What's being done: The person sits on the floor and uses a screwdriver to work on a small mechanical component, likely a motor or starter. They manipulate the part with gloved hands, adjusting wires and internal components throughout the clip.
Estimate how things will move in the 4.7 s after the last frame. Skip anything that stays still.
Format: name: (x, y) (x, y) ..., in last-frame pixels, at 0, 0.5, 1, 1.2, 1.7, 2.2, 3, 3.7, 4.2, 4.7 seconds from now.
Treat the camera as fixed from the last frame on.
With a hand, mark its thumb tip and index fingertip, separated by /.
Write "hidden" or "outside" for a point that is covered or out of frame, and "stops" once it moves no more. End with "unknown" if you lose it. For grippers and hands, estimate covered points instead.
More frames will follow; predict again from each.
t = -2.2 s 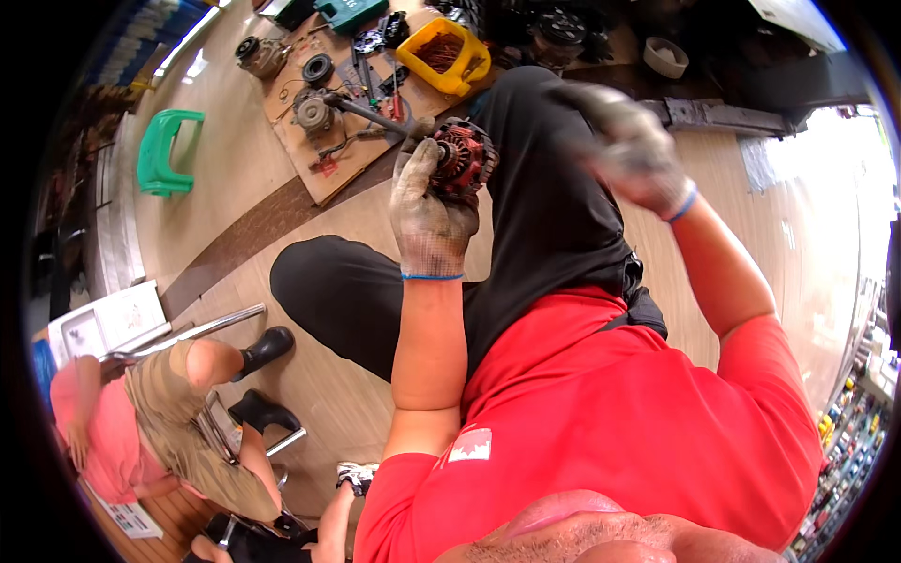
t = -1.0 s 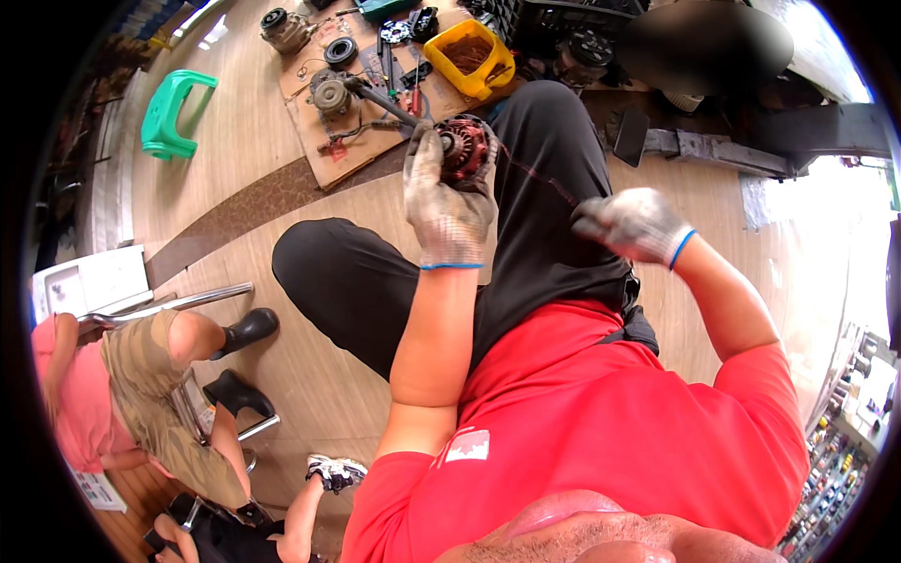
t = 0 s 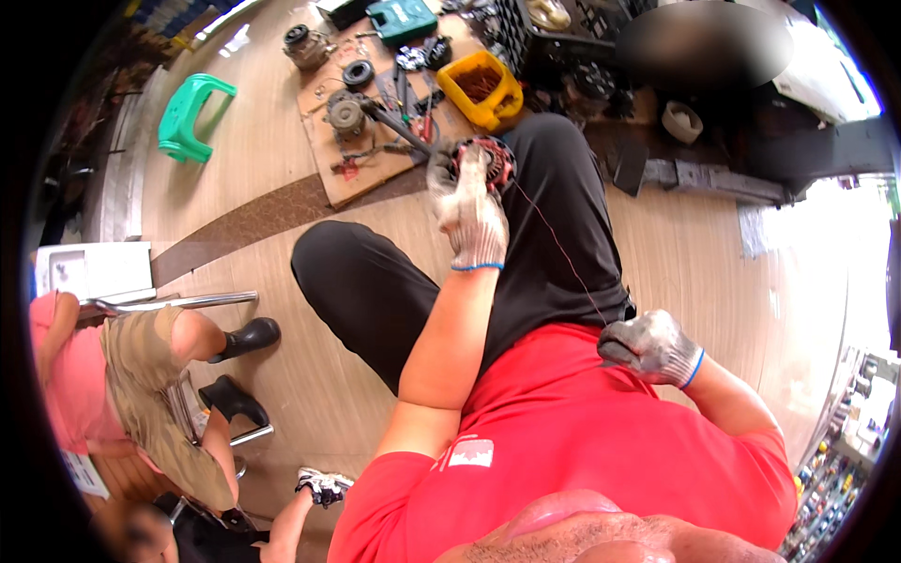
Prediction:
red motor armature: (489, 163) (519, 189) (515, 188) (530, 210) (518, 198) (483, 162) (480, 166) (511, 182) (499, 180) (500, 197)
thin copper wire: (560, 249) (586, 208) (626, 221) (602, 231) (589, 223) (575, 232) (568, 197) (559, 156) (554, 168) hidden
left hand: (470, 149)/(459, 139) (523, 173)/(510, 151) (502, 160)/(504, 151) (537, 189)/(536, 171) (520, 177)/(519, 165) (455, 147)/(450, 141) (463, 159)/(443, 142) (488, 163)/(489, 139) (482, 165)/(477, 139) (509, 183)/(503, 164)
right hand: (606, 352)/(609, 342) (717, 238)/(714, 239) (734, 255)/(731, 249) (751, 244)/(745, 236) (758, 229)/(755, 219) (674, 351)/(671, 349) (512, 208)/(503, 197) (579, 144)/(585, 134) (591, 180)/(594, 165) (595, 181)/(597, 163)

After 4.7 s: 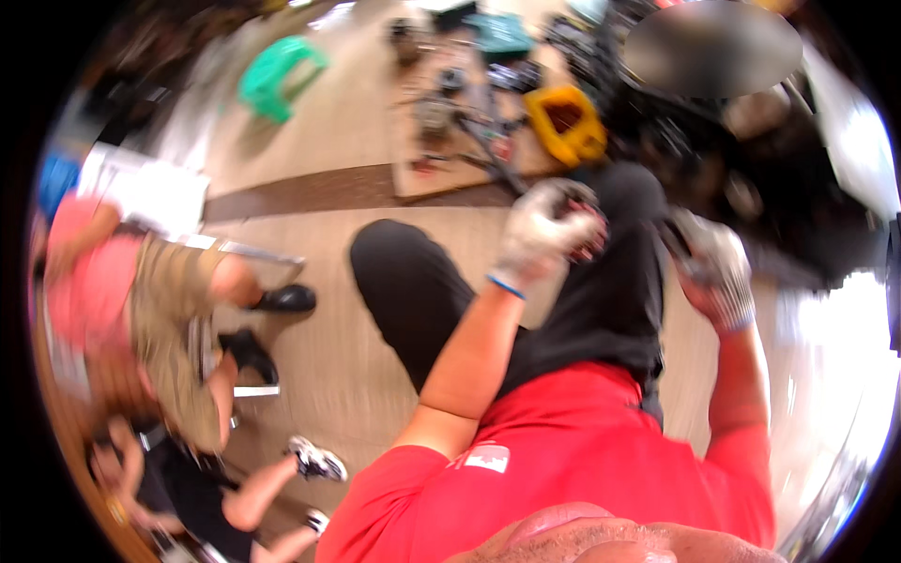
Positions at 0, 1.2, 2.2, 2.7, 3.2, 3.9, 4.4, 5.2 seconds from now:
red motor armature: (581, 228) (548, 218) (541, 207) (530, 199) (528, 206) (518, 217) (508, 222) (495, 210)
thin copper wire: hidden hidden hidden (653, 277) (657, 287) (628, 289) (614, 265) (627, 286)
left hand: (593, 218)/(591, 200) (522, 201)/(541, 193) (521, 189)/(530, 184) (513, 166)/(519, 164) (515, 195)/(524, 184) (491, 210)/(486, 202) (494, 210)/(482, 204) (476, 192)/(472, 185)
right hand: (666, 235)/(671, 220) (563, 192)/(545, 198) (603, 247)/(593, 222) (671, 76)/outside (680, 127)/(636, 72) (579, 154)/(589, 147) (589, 159)/(594, 158) (622, 73)/(575, 82)

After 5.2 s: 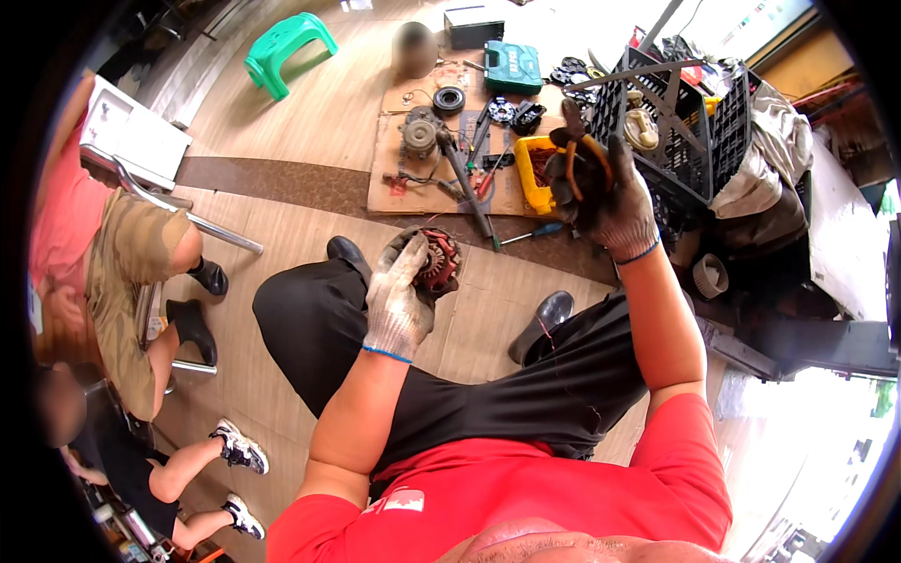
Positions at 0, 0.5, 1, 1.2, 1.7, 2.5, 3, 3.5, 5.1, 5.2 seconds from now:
red motor armature: (435, 260) (439, 260) (435, 253) (432, 260) (435, 261) (431, 259) (428, 256) (426, 257) (464, 246) (466, 251)
thin copper wire: (556, 363) (562, 342) (552, 343) (547, 349) (554, 351) (553, 354) (555, 362) (552, 369) (520, 397) (515, 400)
yellow-handled pliers: (586, 148) (523, 186) (520, 213) (490, 240) (476, 256) (470, 256) (466, 257) (460, 261) hidden hidden
left hand: (418, 239)/(418, 229) (420, 243)/(420, 231) (415, 240)/(419, 229) (414, 239)/(416, 233) (422, 242)/(421, 235) (423, 242)/(415, 233) (419, 243)/(407, 233) (418, 243)/(401, 235) (468, 235)/(467, 232) (469, 240)/(467, 237)
right hand: (606, 140)/(552, 139) (550, 189)/(503, 184) (521, 236)/(502, 197) (515, 245)/(486, 216) (505, 249)/(466, 230) (494, 254)/(474, 235) (495, 257)/(485, 243) (493, 263)/(491, 251) (531, 218)/(543, 218) (527, 218)/(539, 217)

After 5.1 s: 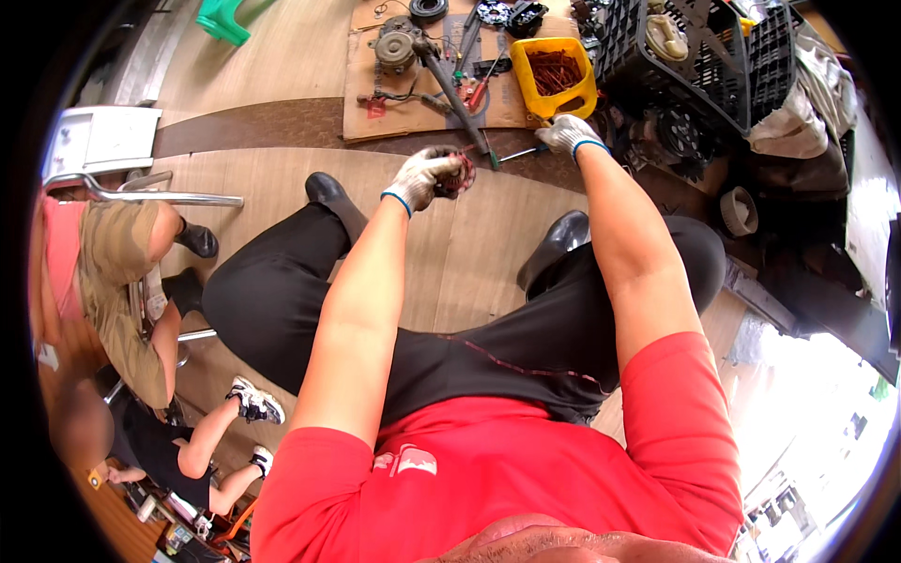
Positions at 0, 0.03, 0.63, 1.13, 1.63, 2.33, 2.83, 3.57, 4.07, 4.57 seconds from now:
red motor armature: (453, 172) (458, 176) (456, 148) (447, 155) stops
thin copper wire: (514, 367) (509, 366) (483, 333) (483, 333) (489, 322) (489, 339) (517, 350) (538, 391) (551, 361) hidden
left hand: (459, 158)/(460, 152) (461, 162)/(461, 157) (466, 159)/(456, 147) (432, 128)/(416, 128) (414, 125)/(412, 126) (396, 125)/(417, 129) (376, 70)/(400, 72) outside unknown
right hand: (537, 133)/(552, 132) (532, 133)/(546, 131) (519, 131)/(532, 139) (547, 150)/(562, 152) (579, 118)/(587, 121) (548, 113)/(556, 111) (539, 108)/(553, 109) (527, 86)/(540, 81) (465, 332)/(473, 274) (490, 115)/(476, 105)

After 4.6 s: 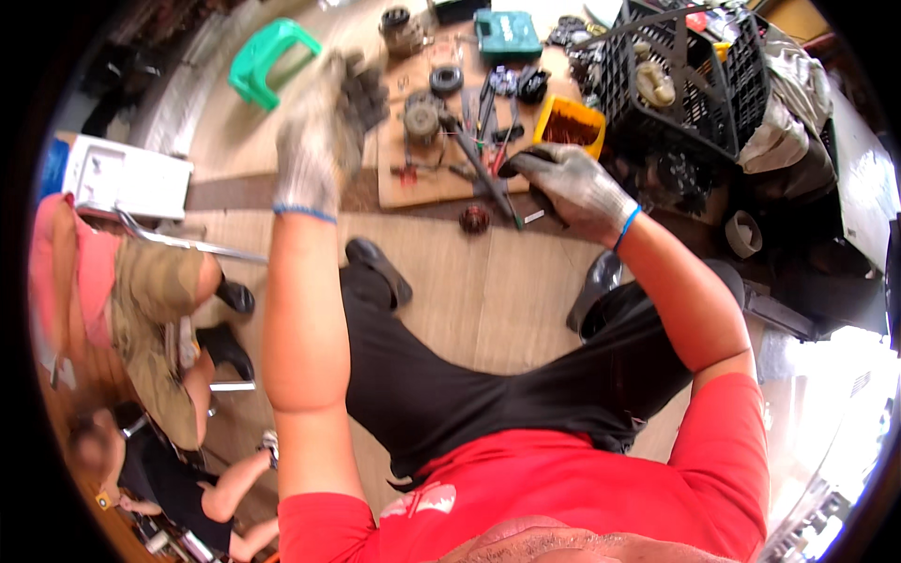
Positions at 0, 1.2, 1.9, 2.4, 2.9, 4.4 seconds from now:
thin copper wire: hidden (488, 127) (500, 137) (517, 143) (558, 147) (560, 152)
left hand: (330, 63)/(362, 58) (422, 72)/(449, 74) (419, 66)/(454, 82) (433, 76)/(464, 99) (513, 153)/(517, 159) (499, 132)/(522, 147)
right hand: (522, 178)/(510, 171) (478, 185)/(475, 158) (484, 172)/(474, 164) (513, 187)/(499, 177) (555, 146)/(524, 131) (529, 154)/(526, 143)

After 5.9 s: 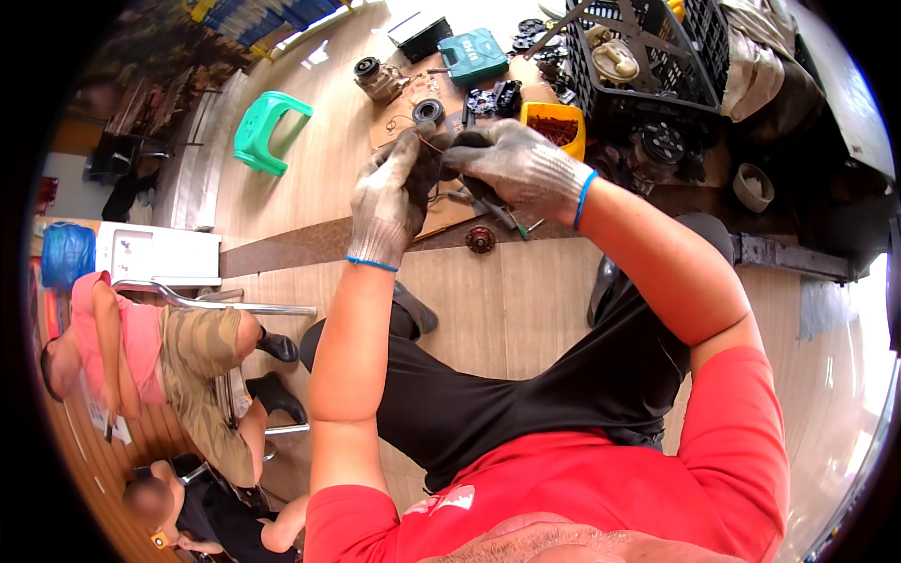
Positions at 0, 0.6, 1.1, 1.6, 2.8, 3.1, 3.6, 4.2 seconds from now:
thin copper wire: (429, 144) (455, 178) (434, 149) (418, 156) (460, 185) (468, 180) (462, 170) (454, 159)
left hand: (406, 139)/(428, 131) (406, 158)/(444, 161) (414, 138)/(436, 132) (394, 146)/(435, 142) (432, 172)/(460, 185) (463, 203)/(467, 195) (429, 149)/(437, 139) (426, 109)/(446, 103)
right hand: (454, 174)/(446, 173) (486, 193)/(474, 191) (462, 181)/(450, 176) (468, 191)/(471, 193) (478, 198)/(486, 202) (497, 163)/(467, 166) (466, 176)/(452, 169) (648, 158)/(610, 128)

